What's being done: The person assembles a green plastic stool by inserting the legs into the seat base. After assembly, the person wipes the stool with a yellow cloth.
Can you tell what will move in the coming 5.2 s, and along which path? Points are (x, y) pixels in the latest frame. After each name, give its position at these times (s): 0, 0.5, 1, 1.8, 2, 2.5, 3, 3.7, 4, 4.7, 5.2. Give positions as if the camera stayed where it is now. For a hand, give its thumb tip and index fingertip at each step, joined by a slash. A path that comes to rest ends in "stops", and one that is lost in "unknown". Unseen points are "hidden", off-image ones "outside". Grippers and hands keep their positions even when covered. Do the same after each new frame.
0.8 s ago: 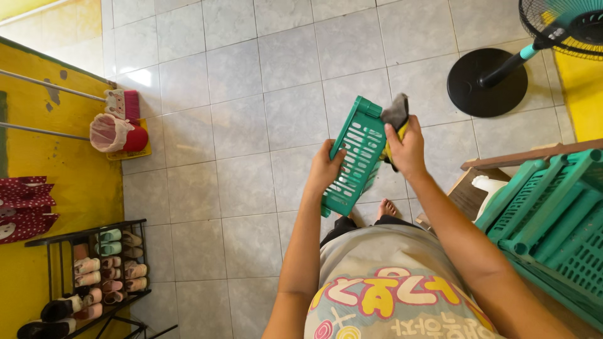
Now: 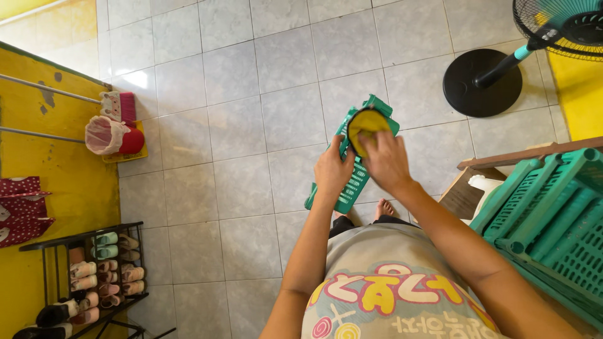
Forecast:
green slotted plastic rack tray: (352, 160) (350, 155) (348, 145) (351, 151) (357, 143) (368, 163) (381, 164) (368, 141) (363, 146) (336, 152) (332, 165)
yellow and grey cloth: (367, 130) (391, 125) (369, 170) (402, 154) (379, 131) (396, 134) (405, 155) (411, 142) (391, 156) (414, 133) (346, 147)
left hand: (351, 150)/(343, 138) (361, 156)/(354, 150) (360, 146)/(343, 153) (325, 121)/(333, 139) (314, 128)/(323, 144) (282, 138)/(298, 153) (289, 140)/(286, 136) (344, 166)/(352, 155) (343, 173)/(348, 163) (346, 141)/(352, 139) (354, 153)/(357, 149)
right hand: (367, 155)/(367, 133) (384, 124)/(391, 111) (364, 130)/(358, 136) (377, 160)/(374, 151) (381, 149)/(380, 132) (378, 146)/(371, 123) (359, 139)/(374, 139) (408, 105)/(434, 102) (381, 131)/(399, 118) (383, 142)/(393, 114) (352, 166)/(341, 151)

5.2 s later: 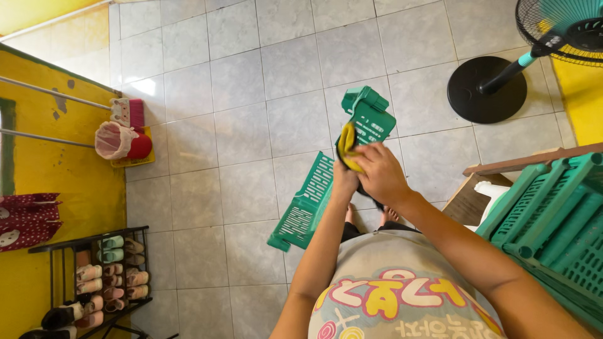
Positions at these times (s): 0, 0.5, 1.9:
green slotted plastic rack tray: (337, 169) (352, 149) (358, 148)
yellow and grey cloth: (352, 151) (373, 172) (388, 133)
left hand: (360, 157)/(362, 153) (335, 140)/(341, 140) (331, 140)/(337, 143)
right hand: (358, 169)/(347, 154) (382, 171)/(370, 156) (391, 141)/(395, 128)

